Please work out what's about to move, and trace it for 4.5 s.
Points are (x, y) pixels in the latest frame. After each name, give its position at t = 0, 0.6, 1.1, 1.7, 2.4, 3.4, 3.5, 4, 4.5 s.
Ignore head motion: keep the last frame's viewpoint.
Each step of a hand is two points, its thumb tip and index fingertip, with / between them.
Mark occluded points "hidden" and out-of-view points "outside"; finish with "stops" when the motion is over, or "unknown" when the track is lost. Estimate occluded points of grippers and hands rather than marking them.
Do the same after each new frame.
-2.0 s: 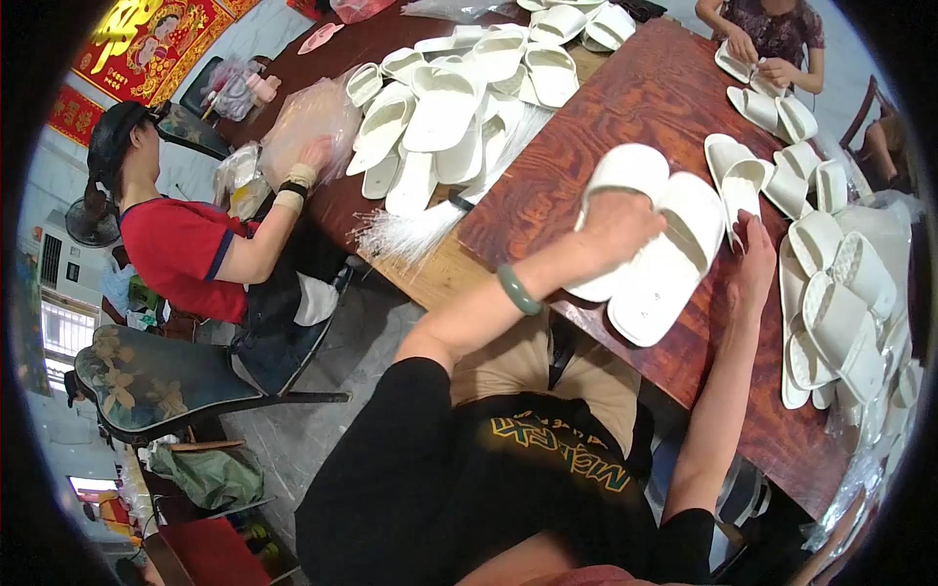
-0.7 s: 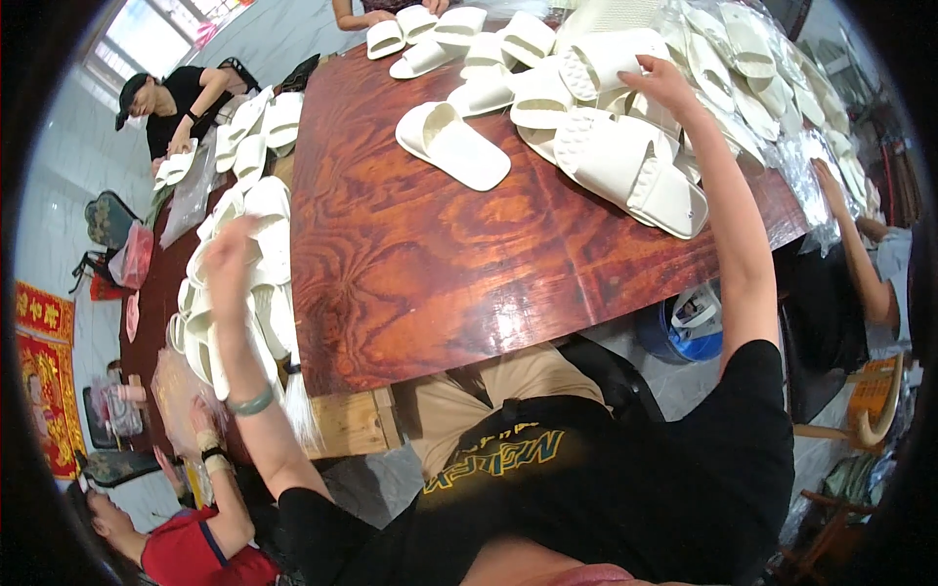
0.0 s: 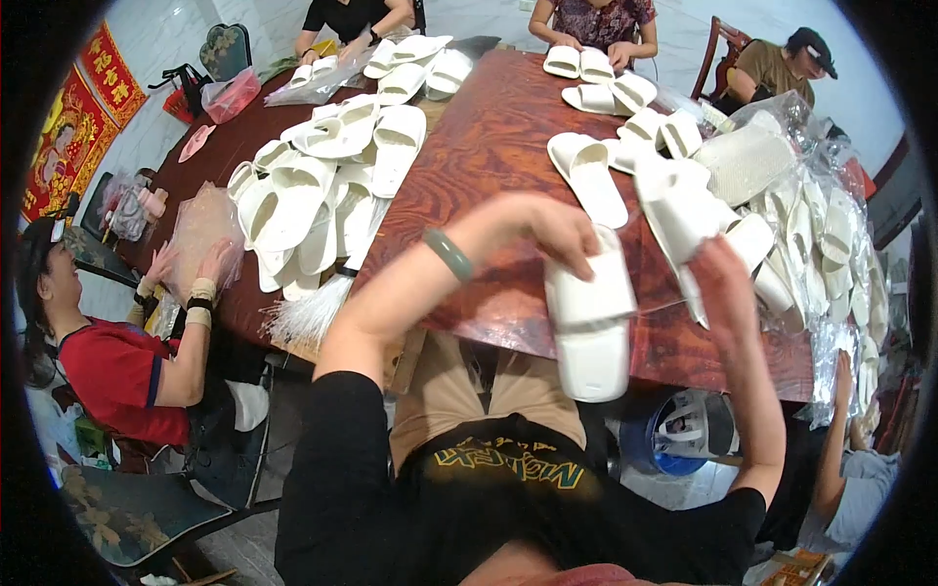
white slipper, left foot: (591, 312) (501, 267) (499, 260) (499, 260) (499, 260) (498, 265) stops
white slipper, right foot: (680, 227) (564, 272) stops
thin white plastic tie: hidden hidden (520, 242) (524, 284) (493, 313) (524, 272) (524, 271) (526, 275) (564, 320)
left hand: (581, 277)/(577, 275) (514, 204)/(507, 210) (522, 245)/(522, 226) (489, 298)/(505, 310) (506, 235)/(520, 240) (521, 180)/(509, 196) (517, 176)/(503, 189) (514, 153)/(515, 161) (590, 222)/(589, 227)
right hand: (705, 238)/(694, 221) (546, 289)/(554, 253) (529, 248)/(521, 236) (551, 255)/(546, 254) (508, 299)/(489, 301) (516, 271)/(498, 281) (515, 274)/(495, 285) (537, 290)/(518, 299) (547, 349)/(528, 325)

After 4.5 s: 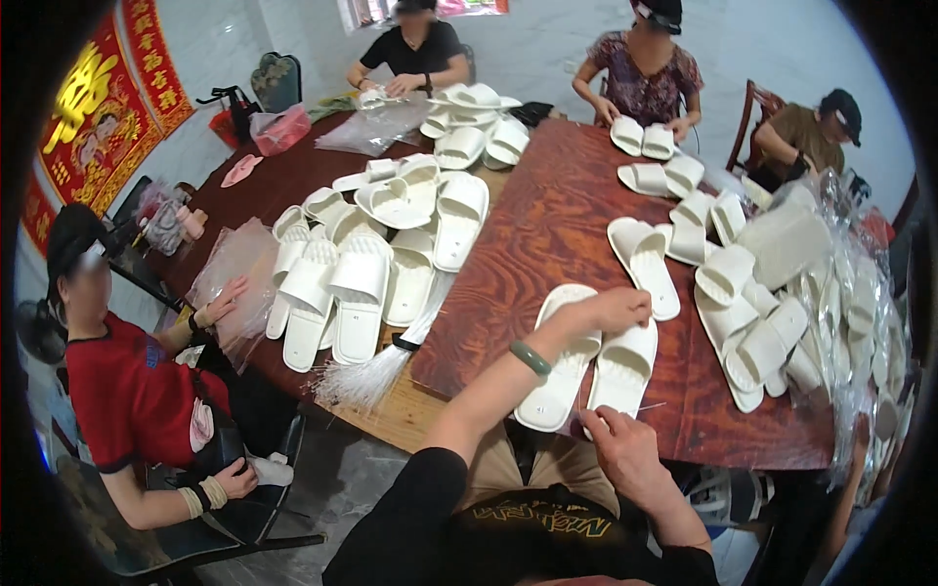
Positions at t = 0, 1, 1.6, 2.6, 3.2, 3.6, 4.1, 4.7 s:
left hand: (647, 313)/(645, 317) (630, 307)/(622, 311) (630, 293)/(622, 299) (638, 314)/(633, 319) (638, 310)/(628, 318) (637, 309)/(629, 314) (641, 312)/(631, 315) (638, 299)/(632, 307)
right hand: (604, 436)/(590, 415) (608, 435)/(600, 407) (608, 403)/(602, 391) (614, 378)/(615, 362) (625, 385)/(625, 373) (629, 390)/(625, 367) (631, 395)/(623, 374) (616, 372)/(618, 364)

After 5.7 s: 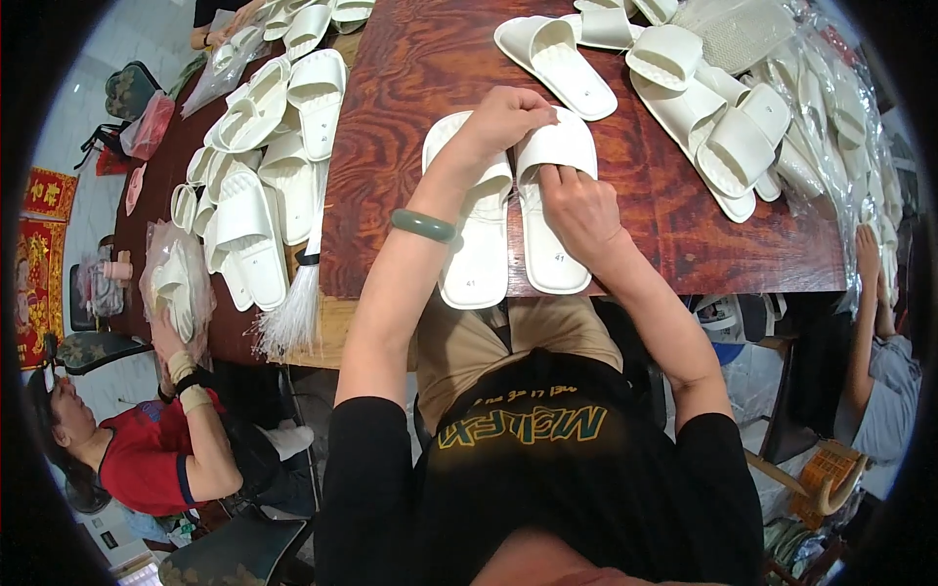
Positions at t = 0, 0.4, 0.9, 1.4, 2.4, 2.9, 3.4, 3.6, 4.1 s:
thin white plastic tie: hidden (502, 82) (517, 76) (520, 80) (522, 83) (520, 85) (523, 84) (521, 84) (537, 97)
left hand: (551, 110)/(553, 115) (495, 67)/(506, 68) (491, 72)/(502, 74) (505, 80)/(516, 80) (510, 86)/(522, 88) (511, 85)/(523, 88) (511, 87)/(523, 89) (511, 87)/(522, 89) (425, 62)/(435, 56)
right hand: (555, 188)/(554, 177) (513, 92)/(512, 85) (536, 79)/(535, 75) (530, 85)/(530, 81) (536, 87)/(537, 81) (536, 85)/(537, 80) (536, 86)/(534, 82) (534, 86)/(534, 84) (542, 82)/(537, 82)

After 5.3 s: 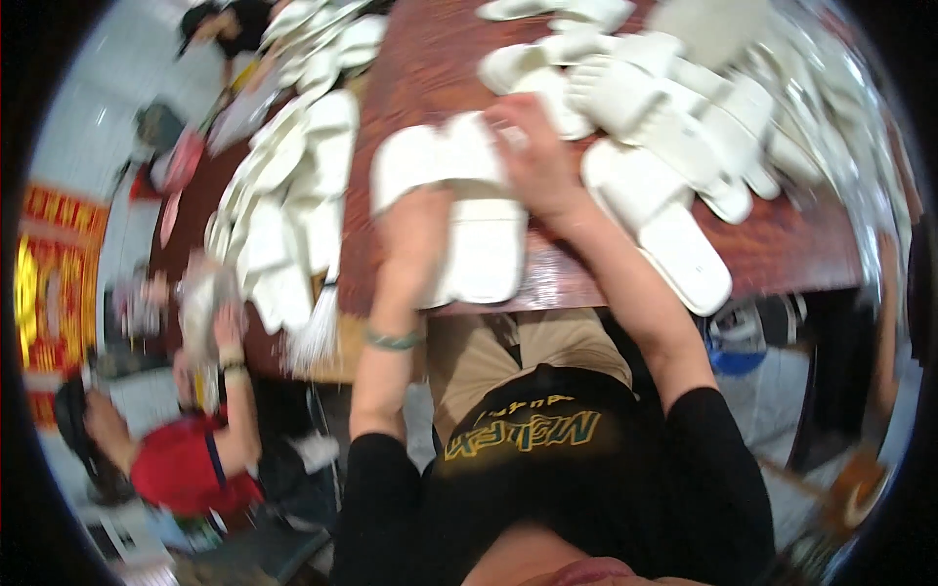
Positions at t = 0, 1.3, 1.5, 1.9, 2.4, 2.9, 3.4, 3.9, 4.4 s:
white slipper, left foot: (413, 212) (277, 163) (277, 163) (277, 163) hidden hidden hidden hidden hidden
white slipper, right foot: (485, 208) (334, 170) stops
white slipper, left foot: (657, 224) (629, 217) (560, 230) (516, 220) (468, 216) stops
white slipper, right foot: (652, 129) (652, 129) (652, 129) (625, 164) (567, 199) stops
left hand: (443, 195)/(438, 203) (457, 240)/(436, 207) (564, 265)/(515, 197) (493, 225)/(463, 185) (404, 219)/(461, 195) (506, 297)/(533, 291) (486, 208)/(507, 201) (481, 197)/(500, 189) (473, 200)/(492, 190)
right hand: (500, 130)/(496, 116) (615, 202)/(607, 193) (572, 221)/(554, 206) (649, 138)/(627, 99) (508, 257)/(501, 226) (498, 215)/(507, 212) (543, 270)/(500, 247) (548, 270)/(513, 253) (534, 251)/(488, 247)

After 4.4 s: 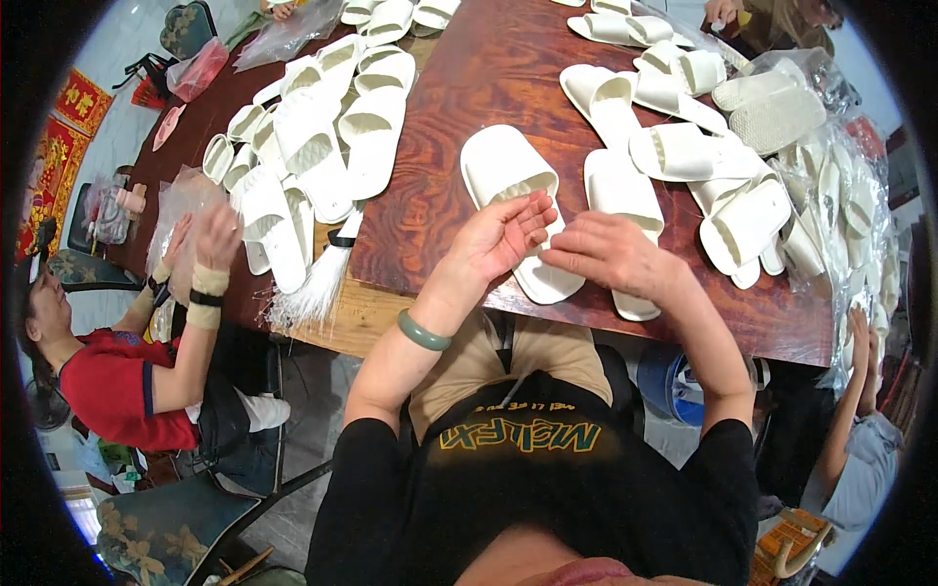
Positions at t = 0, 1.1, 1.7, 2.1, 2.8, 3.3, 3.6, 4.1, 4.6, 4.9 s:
white slipper, left foot: (520, 209) (520, 209) (523, 214) (525, 213) (536, 233) stops
white slipper, right foot: (626, 227) (626, 227) (626, 227) (626, 227) (623, 221) (604, 210) (603, 213) (599, 204) stops
thin white plastic tie: (542, 261) (559, 203) (573, 158) (581, 206) (622, 190) (626, 254) (614, 220) (590, 166) (566, 119) (571, 127)
left hand: (523, 196)/(542, 192) (476, 118)/(454, 136) (500, 133)/(486, 134) (493, 109)/(488, 112) (617, 180)/(604, 182) (587, 158)/(573, 166) (581, 154)/(572, 164) (562, 120)/(565, 121) (540, 113)/(554, 110) (548, 119)/(557, 122)
right hand: (581, 261)/(544, 246) (566, 220)/(556, 205) (565, 224)/(555, 211) (590, 229)/(583, 227) (631, 203)/(623, 188) (632, 263)/(631, 267) (612, 227)/(614, 234) (613, 179)/(617, 176) (590, 122)/(576, 122) (590, 125)/(580, 129)

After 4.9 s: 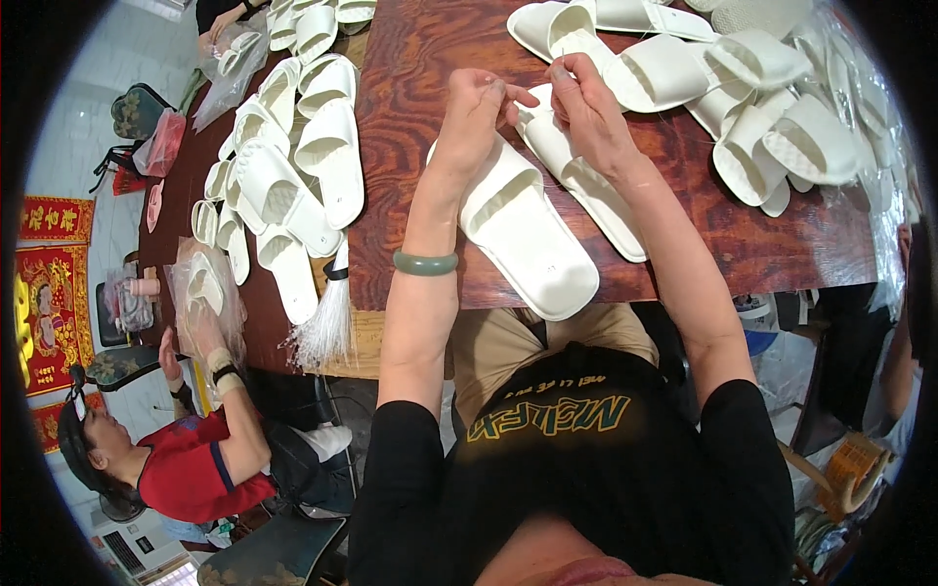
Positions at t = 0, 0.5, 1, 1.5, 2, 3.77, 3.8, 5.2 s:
thin white plastic tie: (533, 82) (534, 81) (526, 82) (523, 87) (523, 86) (529, 84) (528, 84) (486, 61)
left hand: (503, 82)/(516, 80) (498, 78)/(506, 69) (503, 83)/(508, 82) (514, 86)/(519, 82) (516, 87)/(519, 82) (519, 84)/(531, 82) (518, 85)/(530, 83) (473, 62)/(489, 65)
right hand: (553, 74)/(544, 81) (558, 74)/(545, 77) (545, 89)/(539, 95) (534, 96)/(534, 101) (538, 96)/(543, 108) (538, 93)/(540, 89) (538, 94)/(541, 89) (573, 62)/(564, 51)

